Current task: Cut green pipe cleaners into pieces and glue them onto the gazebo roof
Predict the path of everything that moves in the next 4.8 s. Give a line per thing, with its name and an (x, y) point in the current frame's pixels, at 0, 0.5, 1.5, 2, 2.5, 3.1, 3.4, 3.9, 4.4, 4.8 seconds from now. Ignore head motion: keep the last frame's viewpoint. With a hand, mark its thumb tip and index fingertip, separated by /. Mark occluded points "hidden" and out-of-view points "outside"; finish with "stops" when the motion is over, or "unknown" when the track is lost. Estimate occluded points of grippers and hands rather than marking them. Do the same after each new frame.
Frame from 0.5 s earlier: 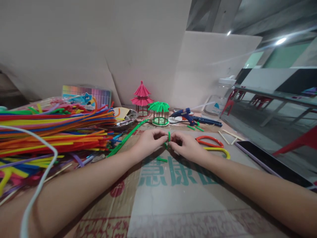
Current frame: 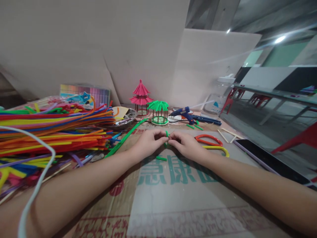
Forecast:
scissors with red and yellow handles: (203, 142) (203, 142) (203, 142) (199, 143) (199, 135) (193, 136) stops
short green pipe cleaner piece: (167, 136) (165, 132) (162, 131) (161, 130) (158, 128) (159, 130) stops
left hand: (168, 138)/(167, 141) (169, 135)/(167, 138) (170, 134)/(166, 139) (170, 133)/(167, 137) (167, 131)/(164, 135) (171, 133)/(168, 135) stops
right hand: (169, 140)/(170, 143) (168, 139)/(167, 142) (186, 137)/(181, 131) (206, 150)/(192, 142) (200, 140)/(193, 133) (191, 146)/(193, 139) (190, 147)/(192, 139) (190, 146)/(192, 139) (190, 148)/(192, 141) (188, 149)/(191, 138)

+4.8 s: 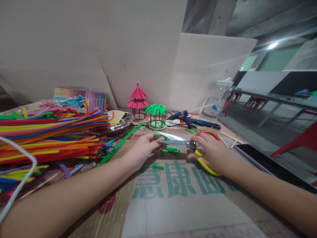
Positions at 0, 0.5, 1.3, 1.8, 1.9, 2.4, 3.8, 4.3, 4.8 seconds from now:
scissors with red and yellow handles: (191, 145) (191, 146) (197, 138) (195, 141) (194, 141) (198, 141) stops
short green pipe cleaner piece: (157, 136) (157, 136) (158, 136) (160, 137) (161, 138) (167, 143) (171, 147) stops
left hand: (168, 139)/(166, 142) (168, 142)/(166, 142) (169, 140)/(167, 143) (167, 140)/(166, 145) (167, 141)/(166, 146) (170, 148)/(170, 153) (170, 153)/(170, 154) (170, 153)/(171, 153) (170, 154)/(169, 154)
right hand: (188, 156)/(191, 144) (189, 156)/(191, 146) (191, 146)/(195, 139) (197, 142)/(193, 138) (193, 139)/(189, 138) (170, 152)/(169, 154) (170, 154)/(172, 157) stops

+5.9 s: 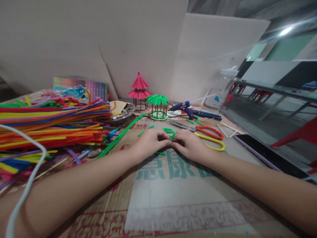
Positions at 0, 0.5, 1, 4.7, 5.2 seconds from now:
scissors with red and yellow handles: (197, 131) (197, 131) (197, 131) (203, 133) (203, 134)
short green pipe cleaner piece: (173, 137) (169, 128) (171, 128) (169, 127) (168, 126)
left hand: (171, 143)/(169, 144) (173, 135)/(168, 139) (175, 138)/(172, 141) (173, 135)/(172, 142) (172, 134)/(170, 141)
right hand: (172, 143)/(175, 147) (172, 139)/(170, 143) (171, 141)/(172, 147) (204, 143)/(200, 140) (203, 144)/(199, 142)

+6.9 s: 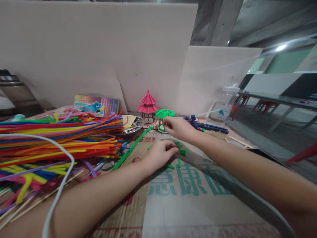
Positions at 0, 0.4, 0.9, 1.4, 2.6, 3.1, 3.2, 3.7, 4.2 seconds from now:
pile of cut green pipe cleaner pieces: (180, 151) (180, 151) (180, 151) (180, 151) (180, 151) (180, 151) (180, 151) (183, 149) (182, 158)
left hand: (178, 150)/(179, 153) (181, 153)/(181, 154) (181, 152)/(180, 155) (180, 154)/(180, 156) (180, 155)/(180, 158) (170, 151)/(173, 151) (166, 143)/(169, 139) (183, 161)/(183, 145) (160, 129)/(156, 123)
right hand: (166, 127)/(164, 128) (186, 152)/(187, 150) (187, 146)/(187, 146) (185, 155)/(184, 155) (182, 154)/(183, 156) (188, 149)/(193, 154) (190, 142)/(191, 147) (183, 151)/(178, 138) (180, 158)/(170, 150)

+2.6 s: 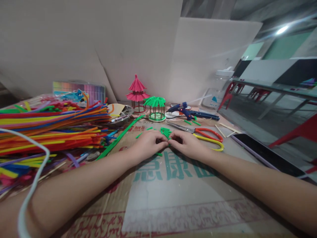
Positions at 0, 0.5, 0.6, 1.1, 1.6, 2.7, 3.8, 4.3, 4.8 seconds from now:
green pipe cleaner gazebo: (156, 108) (156, 108) (156, 108) (156, 108) (156, 108) (144, 114) (154, 118) (155, 119) (153, 118)
blue hot glue gun: (180, 108) (180, 108) (180, 108) (180, 108) (180, 108) (180, 108) (180, 108) (179, 108) (194, 108)
pile of cut green pipe cleaner pieces: (165, 133) (165, 133) (165, 133) (170, 136) (168, 145) hidden (175, 164) (172, 163) (172, 163)
left hand: (168, 143)/(168, 146) (158, 139)/(161, 140) (154, 131)/(158, 128) (169, 149)/(171, 134) (149, 118)/(145, 112) (149, 125)/(148, 121) (159, 129)/(157, 122) (154, 127)/(154, 121) (151, 125)/(152, 118)
right hand: (170, 142)/(171, 144) (176, 137)/(181, 141) (178, 130)/(180, 135) (171, 139)/(167, 127) (167, 146)/(158, 139) (150, 149)/(139, 139) (172, 152)/(163, 145) (182, 114)/(183, 108) (188, 114)/(185, 115)

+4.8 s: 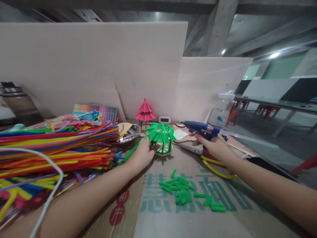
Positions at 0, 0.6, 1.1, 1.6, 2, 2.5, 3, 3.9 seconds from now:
blue hot glue gun: (202, 130) (201, 151) stops
right hand: (196, 135)/(192, 136) (191, 155)/(195, 158) (189, 156)/(195, 151) stops

